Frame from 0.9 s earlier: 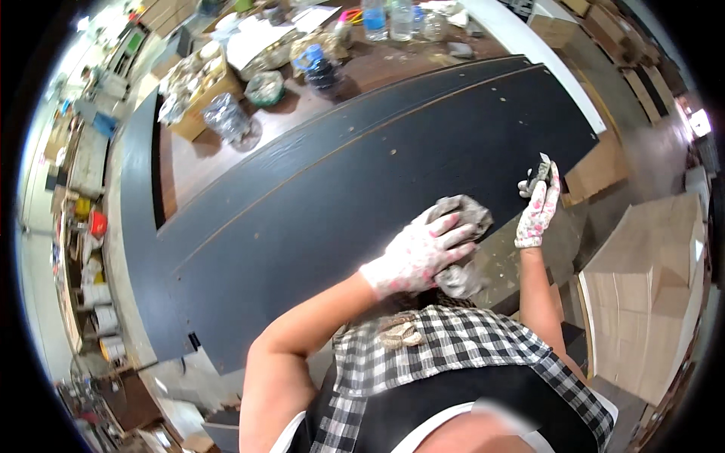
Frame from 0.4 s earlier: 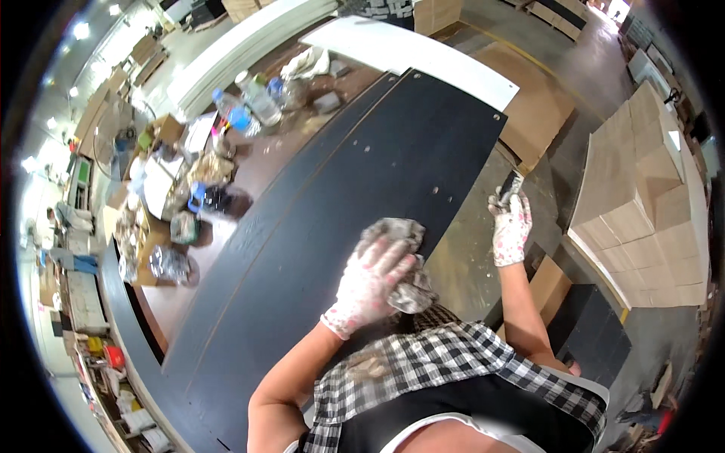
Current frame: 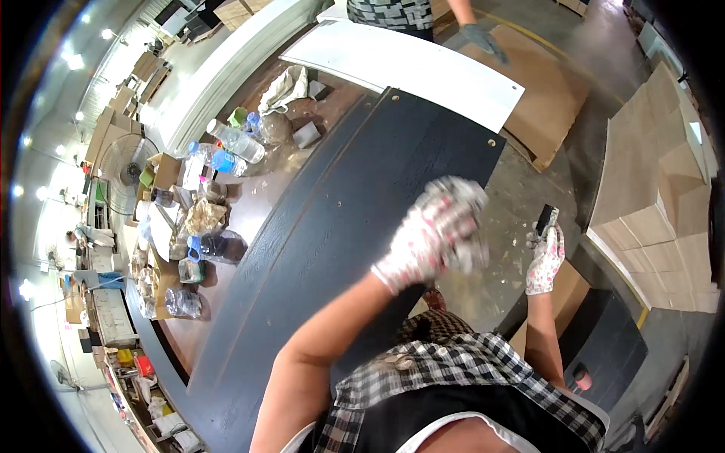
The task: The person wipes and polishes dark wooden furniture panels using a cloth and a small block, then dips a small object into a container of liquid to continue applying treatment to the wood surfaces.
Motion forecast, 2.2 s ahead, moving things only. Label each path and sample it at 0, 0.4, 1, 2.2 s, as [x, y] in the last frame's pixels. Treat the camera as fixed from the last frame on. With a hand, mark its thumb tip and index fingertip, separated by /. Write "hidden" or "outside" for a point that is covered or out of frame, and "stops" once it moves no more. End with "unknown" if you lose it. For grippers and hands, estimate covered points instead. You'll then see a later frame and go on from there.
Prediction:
crumpled gray cloth: [459, 220] [420, 119] [380, 310] [365, 388]
small dark block: [546, 221] [549, 226] [478, 151] [222, 249]
left hand: [459, 241]/[458, 213] [436, 134]/[426, 118] [393, 344]/[395, 317] [345, 388]/[353, 378]
right hand: [552, 226]/[550, 218] [552, 233]/[553, 223] [477, 173]/[479, 145] [229, 255]/[220, 239]

